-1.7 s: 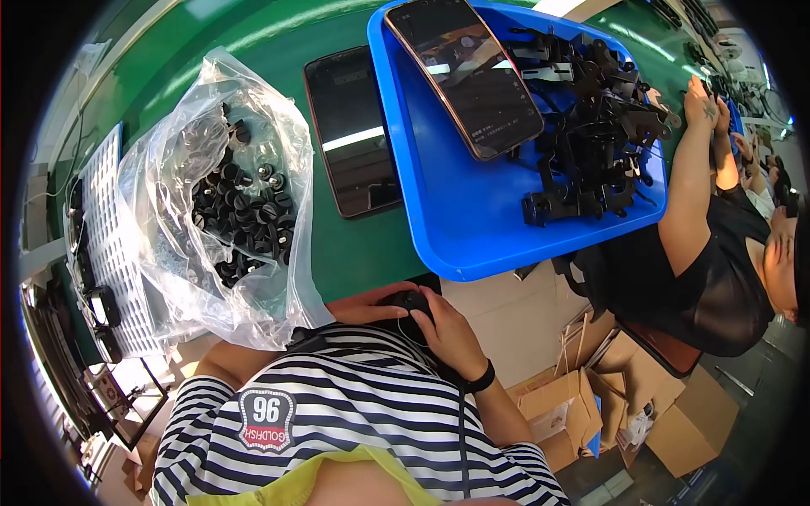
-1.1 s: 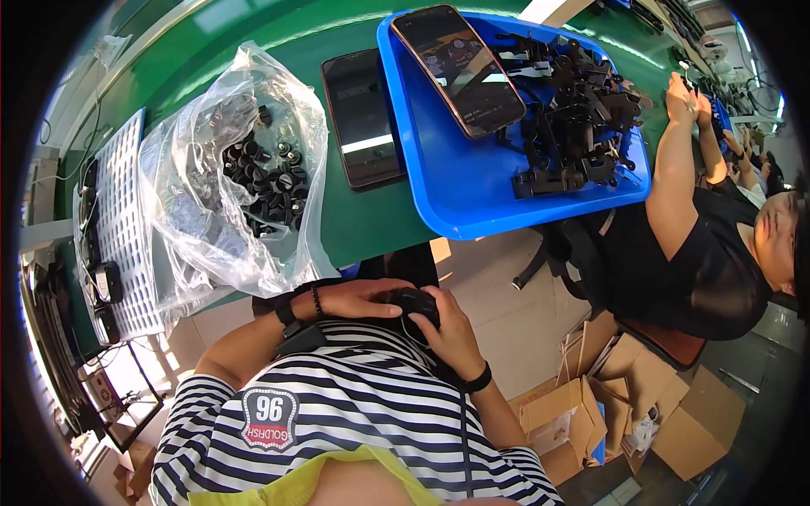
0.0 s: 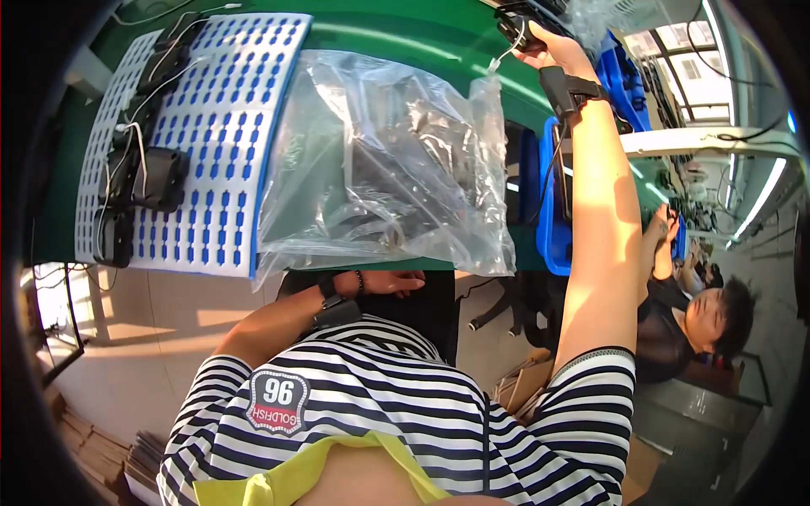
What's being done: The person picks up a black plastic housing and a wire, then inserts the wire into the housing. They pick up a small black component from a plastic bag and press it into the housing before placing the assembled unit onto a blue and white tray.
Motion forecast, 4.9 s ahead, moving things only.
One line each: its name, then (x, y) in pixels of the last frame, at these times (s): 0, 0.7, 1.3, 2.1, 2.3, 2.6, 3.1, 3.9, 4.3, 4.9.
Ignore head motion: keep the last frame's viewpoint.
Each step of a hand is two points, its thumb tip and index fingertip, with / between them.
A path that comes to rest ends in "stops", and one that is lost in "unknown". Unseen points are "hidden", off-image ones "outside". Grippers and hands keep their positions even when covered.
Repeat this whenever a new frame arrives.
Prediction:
black housing with white wire: (519, 28) (518, 38) (517, 46) (517, 46) (517, 46) (517, 46) (517, 46) (517, 46) hidden hidden
black housing with white wire: (159, 178) (159, 178) (161, 165) (450, 348) (439, 330) (413, 323) (413, 296) (416, 291) (427, 284) (421, 288)
black metal bracket: hidden hidden hidden hidden hidden hidden hidden (649, 255) (560, 362) (430, 283)
left hand: (423, 284)/(424, 281) (433, 286)/(434, 283) (412, 283)/(417, 281) (416, 310)/(430, 300) (419, 332)/(436, 322) (412, 330)/(422, 316) (418, 286)/(413, 291) (418, 279)/(420, 281) (429, 284)/(429, 274) (425, 288)/(423, 276)
right hand: (538, 26)/(528, 31) (261, 73)/(269, 21) (174, 186)/(188, 131) (432, 372)/(444, 311) (425, 346)/(443, 308) (400, 343)/(414, 311) (602, 276)/(607, 268) (649, 256)/(649, 251) (579, 344)/(562, 337) (444, 298)/(434, 303)

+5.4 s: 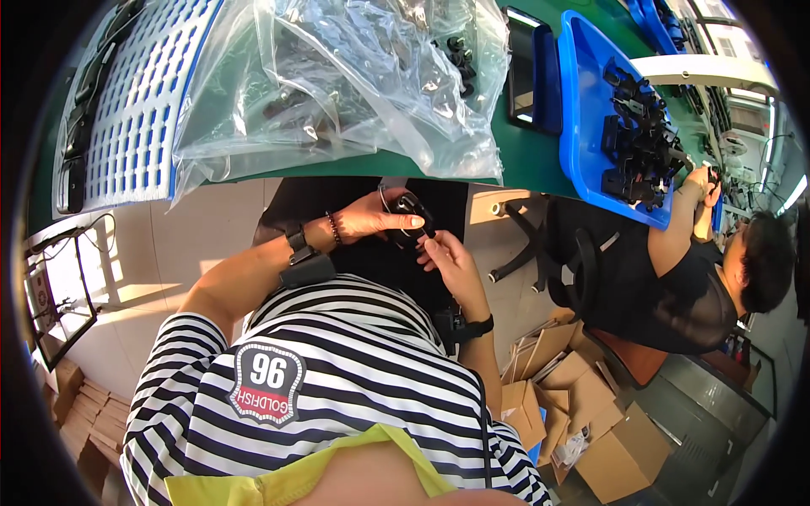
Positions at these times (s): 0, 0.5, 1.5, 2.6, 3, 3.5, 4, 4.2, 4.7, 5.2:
black housing with white wire: (408, 218) (407, 216) (399, 208) (413, 224) (399, 235) (395, 234) (396, 227) (397, 233) stops
black metal bracket: (421, 216) (418, 214) (407, 207) (418, 219) (406, 231) hidden hidden hidden hidden hidden
small black thumb screw: hidden hidden hidden (426, 224) (417, 238) (417, 240) (418, 242) (418, 243) hidden hidden
left hand: (419, 221)/(417, 213) (420, 231)/(421, 217) (415, 228)/(415, 214) (420, 248)/(425, 232) (407, 262)/(413, 239) (402, 265)/(412, 238) (400, 255)/(409, 232) (401, 259)/(409, 235) stops
right hand: (428, 245)/(426, 241) (472, 57)/(493, 44) (513, 224)/(520, 206) (430, 234)/(431, 224) (411, 247)/(426, 244) (406, 233)/(421, 236) (412, 237)/(425, 236) (415, 249)/(427, 245) (404, 242)/(417, 248) (406, 227)/(419, 224)

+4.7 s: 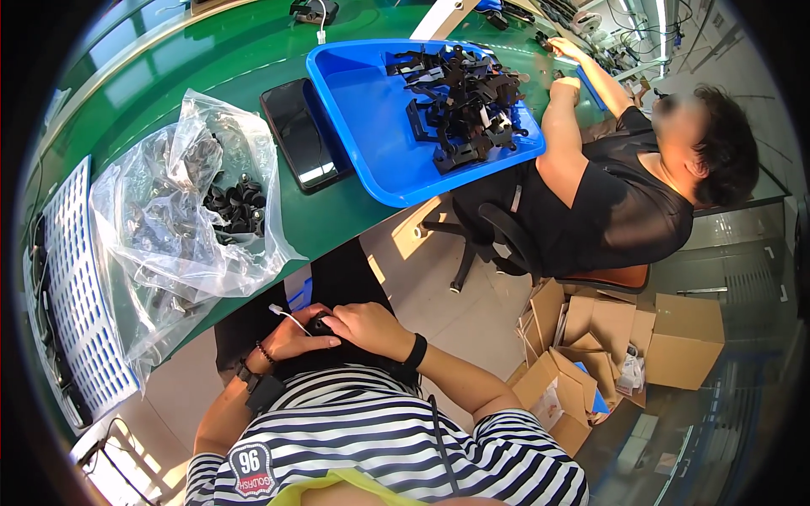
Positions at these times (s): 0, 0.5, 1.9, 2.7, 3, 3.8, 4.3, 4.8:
left hand: (336, 345)/(336, 319) (336, 341)/(335, 318) (338, 344)/(336, 320) (338, 342)/(336, 318) (339, 344)/(338, 320) (339, 342)/(338, 322) (340, 342)/(339, 321) (349, 333)/(345, 307)
right hand: (327, 325)/(344, 323) (323, 312)/(333, 303) (336, 331)/(344, 316) (336, 329)/(344, 317) (335, 329)/(344, 317) (336, 331)/(346, 318) (332, 322)/(346, 315) (337, 304)/(345, 303)

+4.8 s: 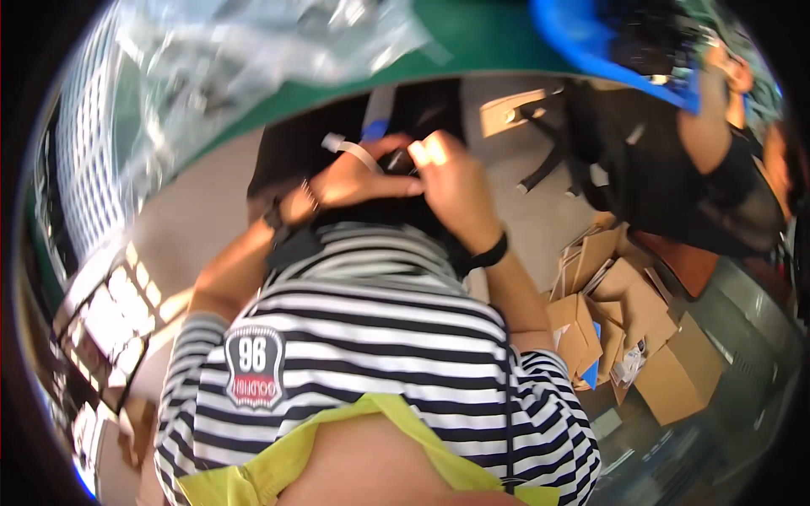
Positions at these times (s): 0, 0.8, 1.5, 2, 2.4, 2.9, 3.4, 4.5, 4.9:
black housing with white wire: (397, 164) (403, 176) (403, 182) (402, 187) (401, 177) (395, 181) stops
left hand: (417, 189)/(420, 158) (418, 205)/(418, 167) (419, 210)/(417, 173) (418, 214)/(416, 177) (417, 208)/(418, 171) (411, 209)/(410, 173) (412, 209)/(411, 175) (410, 212)/(411, 178) (415, 213)/(417, 179)
right hand: (416, 151)/(425, 154) (420, 179)/(432, 170) (421, 186)/(435, 176) (425, 195)/(434, 180) (418, 186)/(432, 179) (410, 193)/(428, 191) stops

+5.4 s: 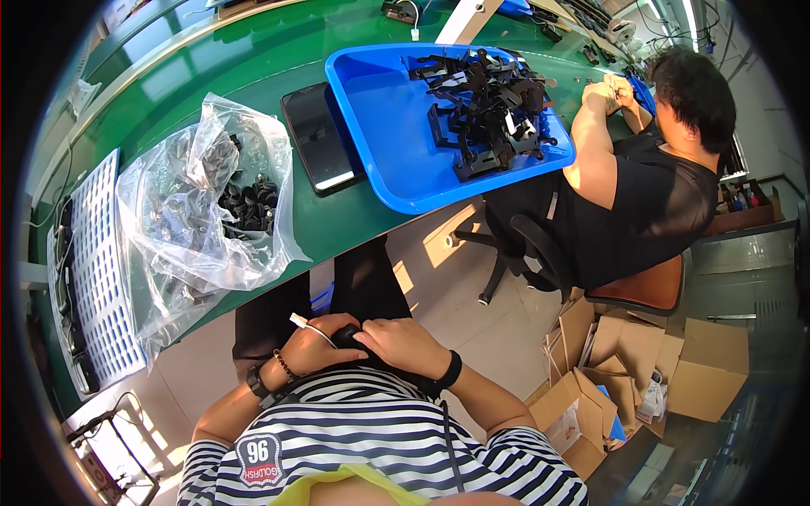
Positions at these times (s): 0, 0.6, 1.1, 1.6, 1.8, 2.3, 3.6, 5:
black housing with white wire: (346, 338) (350, 329) (348, 323) (353, 313) (349, 314) (343, 323) stops
black metal bracket: hidden (357, 325) (354, 317) (357, 308) (353, 308) (349, 316) stops
small black thumb screw: hidden (371, 327) (360, 319) (353, 304) (350, 307) (359, 321) (362, 329) (356, 325)
left hand: (364, 355)/(359, 329) (367, 352)/(361, 324) (361, 340)/(360, 308) (358, 323)/(352, 302) (355, 322)/(352, 301) (360, 340)/(347, 301) (355, 343)/(353, 310) (361, 345)/(349, 310)
right hand: (360, 341)/(372, 332) (368, 335)/(377, 323) (371, 343)/(369, 313) (366, 331)/(368, 303) (363, 336)/(364, 307) (367, 327)/(359, 313) (366, 333)/(366, 322) (354, 323)/(367, 321)

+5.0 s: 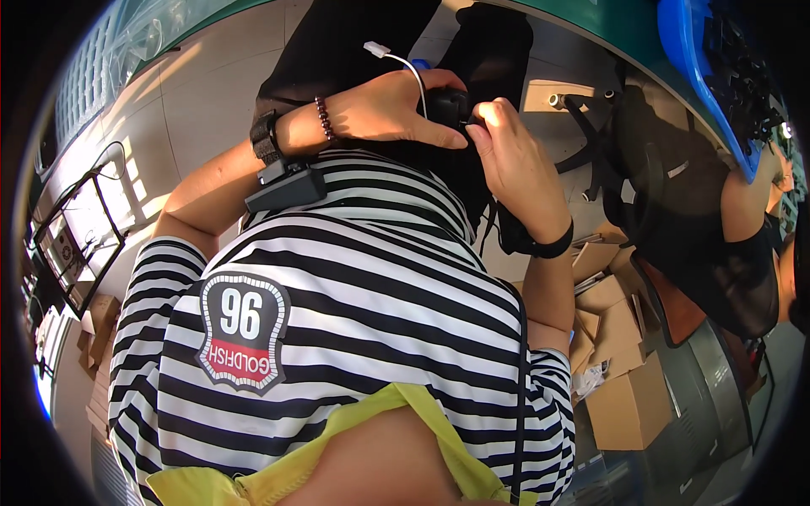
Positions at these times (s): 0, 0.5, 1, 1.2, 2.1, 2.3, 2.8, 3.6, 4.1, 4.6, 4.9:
right hand: (473, 116)/(484, 123) (475, 114)/(485, 114) (475, 123)/(487, 125) (469, 130)/(483, 133) (467, 132)/(479, 137) (465, 127)/(474, 134) (461, 126)/(474, 125) (466, 120)/(474, 126) (458, 127)/(466, 126) (466, 117)/(467, 115) (472, 121)/(469, 121)

